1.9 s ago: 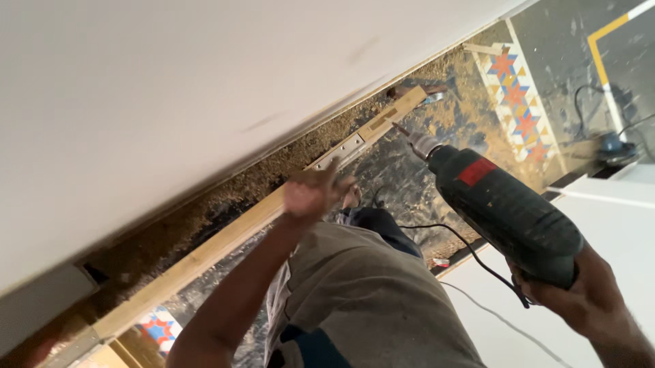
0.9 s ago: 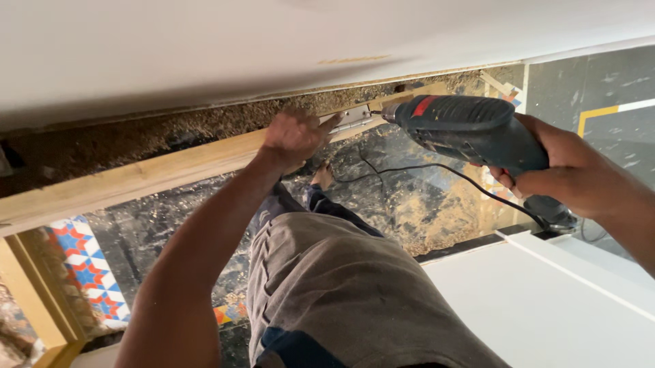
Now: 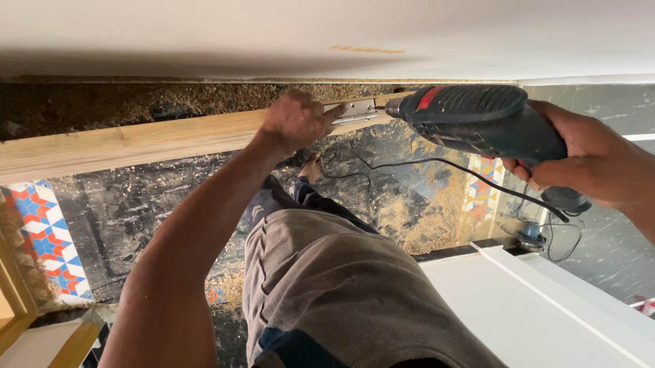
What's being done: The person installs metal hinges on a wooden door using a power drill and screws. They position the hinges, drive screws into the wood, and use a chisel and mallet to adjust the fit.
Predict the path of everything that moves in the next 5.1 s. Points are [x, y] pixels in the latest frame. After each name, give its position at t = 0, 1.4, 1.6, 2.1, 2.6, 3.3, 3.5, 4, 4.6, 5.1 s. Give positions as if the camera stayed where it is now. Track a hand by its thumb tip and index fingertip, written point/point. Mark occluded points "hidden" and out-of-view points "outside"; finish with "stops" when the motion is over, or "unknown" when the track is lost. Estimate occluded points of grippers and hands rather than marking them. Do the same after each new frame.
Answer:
dark green corded power drill: [476, 123] [465, 70] [462, 74] [445, 77] [491, 80] [460, 172] [459, 172] [444, 164] [407, 67] [370, 39]
small metal screw: [372, 108] [352, 101] [347, 102] [339, 102] [313, 114] [313, 114] [313, 114] [313, 114] hidden hidden
small metal screw: hidden hidden hidden hidden hidden hidden hidden [297, 130] [300, 98] [291, 88]
left hand: [336, 124]/[346, 102] [326, 110]/[345, 92] [326, 109]/[343, 92] [327, 107]/[338, 93] [282, 142]/[278, 133] [292, 154]/[300, 159] [287, 151]/[294, 147] [283, 125]/[293, 130] [292, 96]/[297, 93] [287, 89]/[289, 87]
right hand: [530, 180]/[499, 126] [539, 109]/[508, 74] [546, 116]/[509, 76] [515, 103]/[484, 59] [541, 144]/[513, 97] [521, 248]/[487, 193] [520, 250]/[488, 193] [513, 247]/[479, 190] [497, 131]/[455, 80] [451, 76]/[394, 40]

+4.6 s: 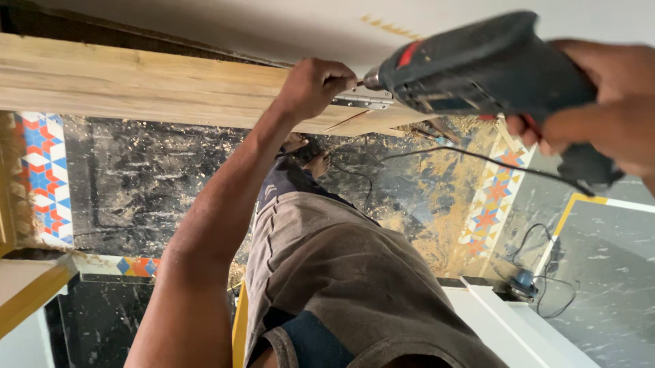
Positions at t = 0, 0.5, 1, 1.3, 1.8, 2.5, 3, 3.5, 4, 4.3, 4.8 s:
dark green corded power drill: [476, 74] [453, 39] [454, 42] [446, 40] [443, 40] [494, 61] [492, 153] [495, 147] [497, 139] [501, 134] [499, 130]
small metal screw: [355, 85] [348, 75] [347, 74] [346, 76] [344, 79] [341, 86] [341, 86] [341, 86] hidden hidden hidden
small metal screw: hidden hidden hidden hidden hidden hidden [351, 119] [349, 107] [351, 97] [352, 92] [357, 92]
left hand: [350, 81]/[355, 79] [345, 74]/[347, 72] [346, 71]/[347, 71] [377, 33]/[382, 33] [415, 74]/[404, 16] [295, 124]/[304, 130] [345, 107]/[350, 113] [337, 96]/[346, 94] [342, 85]/[348, 93] [344, 80]/[346, 91] [347, 79]/[348, 91]
right hand: [547, 147]/[517, 95] [520, 88]/[475, 45] [516, 86]/[473, 33] [501, 83]/[498, 62] [487, 86]/[479, 58] [548, 117]/[531, 67] [543, 229]/[520, 175] [546, 228]/[525, 171] [546, 220]/[525, 162] [549, 215]/[529, 158] [551, 210]/[533, 151]

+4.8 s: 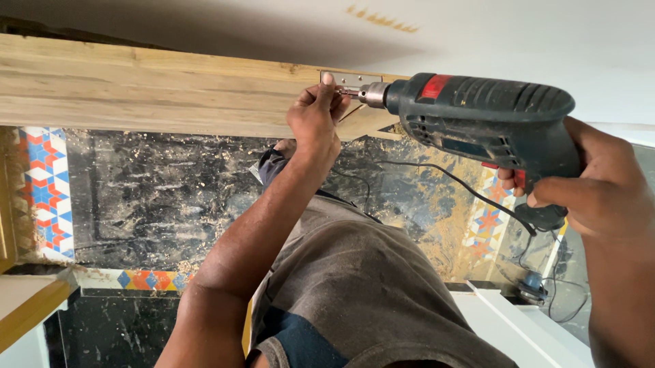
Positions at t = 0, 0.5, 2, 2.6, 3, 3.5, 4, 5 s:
dark green corded power drill: [481, 120] [469, 45] [422, 22] [418, 25] [505, 75] [472, 150] [480, 145] [497, 41]
small metal screw: [339, 90] [351, 72] hidden hidden hidden hidden hidden hidden
small metal screw: hidden hidden hidden hidden hidden [335, 110] [343, 101] [373, 65]
left hand: [327, 78]/[330, 90] [345, 75]/[350, 74] unknown
right hand: [539, 198]/[517, 139] [538, 101]/[513, 52] [495, 43]/[503, 29] [467, 47]/[466, 27] [555, 136]/[535, 99] [521, 222]/[504, 176] [528, 218]/[510, 168] [553, 82]/[534, 57]

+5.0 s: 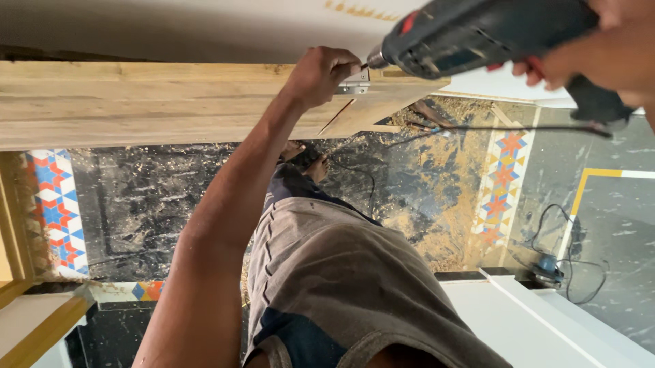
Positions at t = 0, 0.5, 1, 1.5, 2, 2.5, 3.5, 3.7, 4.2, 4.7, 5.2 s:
dark green corded power drill: [476, 37] [440, 17] [434, 18] [437, 17] [438, 15] [420, 20] [409, 18] [405, 30] [417, 0] [428, 73] [386, 153]
left hand: [355, 67]/[358, 67] [350, 62]/[357, 57] [352, 61]/[357, 60] [354, 60]/[356, 59] [355, 59]/[356, 57] [358, 57]/[359, 38] [343, 56]/[348, 39] [270, 89]/[267, 100] [234, 199]/[241, 197] [208, 172]/[214, 170] [193, 139]/[195, 134]
right hand: [533, 74]/[513, 50] [502, 33]/[494, 24] [504, 37]/[491, 23] [503, 33]/[495, 18] [505, 29]/[499, 16] [505, 28]/[509, 18] [463, 27]/[463, 0] [464, 50]/[453, 20] [465, 19]/outside [453, 123]/[435, 97] [423, 214]/[413, 185]

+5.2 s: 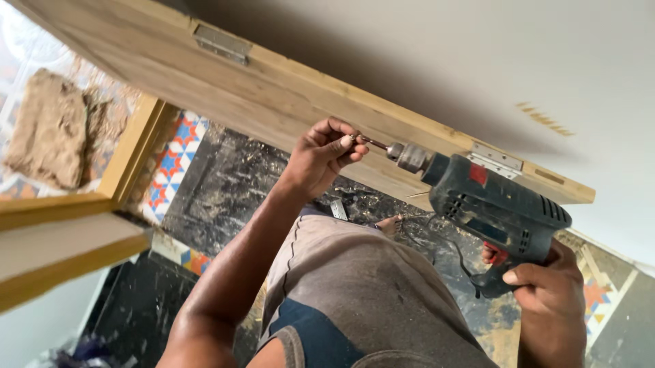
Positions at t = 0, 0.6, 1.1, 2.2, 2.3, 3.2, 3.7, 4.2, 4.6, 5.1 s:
dark green corded power drill: [491, 204] [487, 265] [478, 328] [440, 257] [442, 259] [460, 290] [456, 291] [371, 289] [283, 260] [250, 230]
steel butt hinge: [339, 210] [339, 210] [339, 210] [339, 210] [339, 210] [383, 217] [404, 241] [332, 260] [224, 242] [132, 158]
small metal screw: [357, 136] [385, 159] [516, 198] hidden hidden hidden [524, 243] [422, 189] [295, 142] [236, 103]
left hand: [346, 133]/[350, 129] [384, 159]/[387, 157] [515, 208]/[555, 186] [377, 186]/[376, 185] [384, 184]/[386, 184] [409, 217]/[415, 215] [405, 232]/[415, 234] [306, 249]/[305, 252] [217, 243]/[206, 217] [131, 147]/[140, 146]
right hand: [510, 272]/[507, 243] [497, 326]/[482, 272] outside/[489, 288] [430, 267]/[442, 263] [435, 266]/[445, 261] [454, 293]/[456, 280] [442, 322]/[442, 273] [361, 340]/[357, 267] [282, 313]/[267, 250] [249, 283]/[240, 207]

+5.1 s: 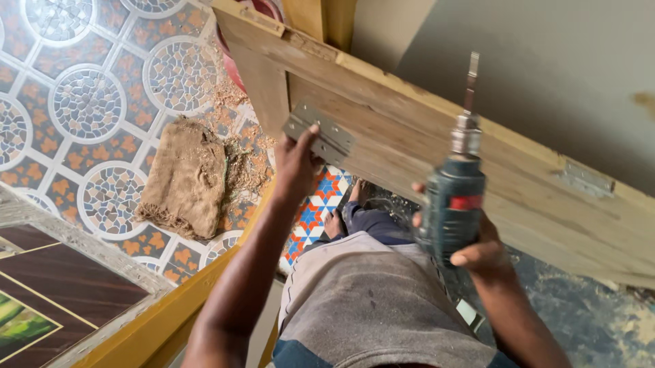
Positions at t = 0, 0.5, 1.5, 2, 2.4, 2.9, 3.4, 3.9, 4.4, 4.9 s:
dark green corded power drill: [454, 204] [497, 194] [476, 167] [470, 185] [475, 192] [466, 188] [464, 186] stops
steel butt hinge: [320, 134] [318, 74] [287, 27] [291, 61] [294, 86] [325, 76] [331, 72] [329, 66] [330, 66] [340, 71]
small metal screw: [474, 63] [529, 48] [510, 43] [513, 70] [525, 77] [507, 75] [496, 75] [501, 68] stops
left hand: [315, 127]/[314, 130] [306, 61]/[307, 70] [290, 34]/[293, 30] [290, 54]/[304, 33] [287, 56]/[285, 54] [308, 64]/[301, 72] [316, 58]/[312, 64] [316, 52]/[311, 67] [311, 52]/[309, 67] [318, 54]/[319, 62]
right hand: [457, 261]/[438, 181] [503, 244]/[480, 168] [475, 213]/[461, 158] [464, 223]/[462, 164] [467, 230]/[461, 172] [460, 228]/[453, 176] [461, 224]/[452, 175] [459, 220]/[454, 170] stops

